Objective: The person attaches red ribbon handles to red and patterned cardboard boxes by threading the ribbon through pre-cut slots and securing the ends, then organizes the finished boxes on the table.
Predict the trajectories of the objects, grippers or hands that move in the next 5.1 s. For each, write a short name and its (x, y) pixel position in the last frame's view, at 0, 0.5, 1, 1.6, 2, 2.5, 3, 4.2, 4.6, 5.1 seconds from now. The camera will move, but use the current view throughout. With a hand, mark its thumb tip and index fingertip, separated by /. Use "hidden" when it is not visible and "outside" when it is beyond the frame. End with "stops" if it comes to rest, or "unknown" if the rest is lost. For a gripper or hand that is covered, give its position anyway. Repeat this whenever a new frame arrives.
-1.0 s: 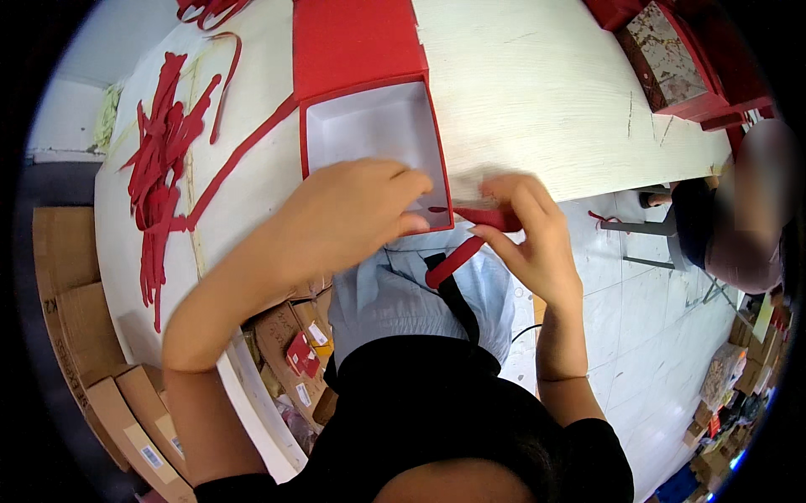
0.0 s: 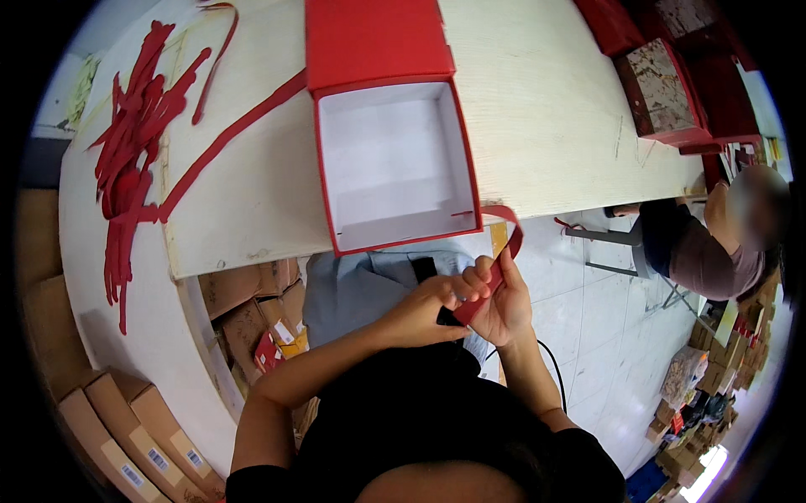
red ribbon handle: (501, 267) (457, 280) (372, 283) (379, 314) (383, 308) (376, 306) (385, 309) (407, 301) stops
left hand: (465, 327)/(467, 286) (392, 342)/(411, 325) (315, 275)/(305, 274) (330, 253)/(330, 233) (345, 254)/(331, 226) (335, 247)/(322, 239) (335, 246)/(332, 236) (334, 242)/(337, 238) (339, 249)/(339, 242) (342, 259)/(343, 244)
right hand: (506, 248)/(487, 276) (481, 246)/(465, 261) (417, 260)/(417, 225) (385, 257)/(389, 242) (385, 256)/(386, 242) (382, 258)/(386, 244) (381, 257)/(385, 243) (378, 237)/(367, 231) (371, 240)/(372, 231) (376, 249)/(370, 242)

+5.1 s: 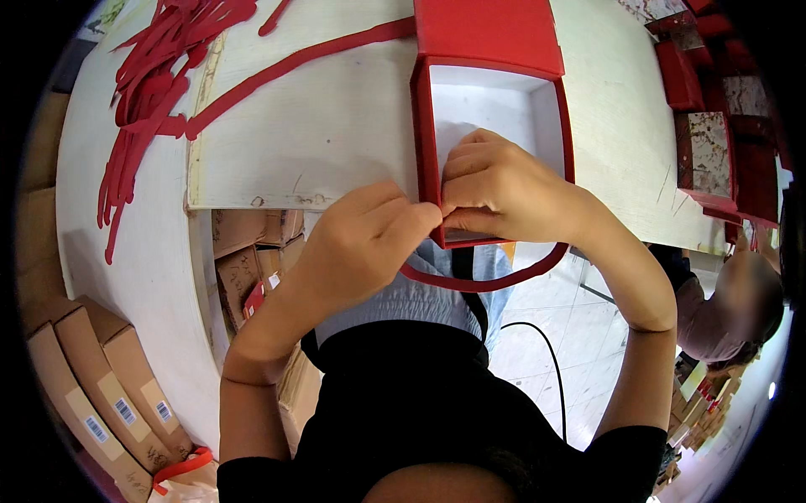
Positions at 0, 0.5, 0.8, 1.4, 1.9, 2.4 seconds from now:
red cardboard box with hinged lid: (491, 113) (486, 124) (485, 127) (492, 130) stops
left hand: (413, 227)/(428, 213) (413, 248)/(440, 231) (413, 252)/(437, 245) (417, 258)/(442, 248) (424, 261)/(443, 250) (424, 265)/(443, 250)
right hand: (451, 226)/(447, 217) (453, 232)/(455, 225) (455, 241)/(447, 237) (447, 240)/(461, 232) (449, 246)/(461, 238) (459, 240)/(465, 232)

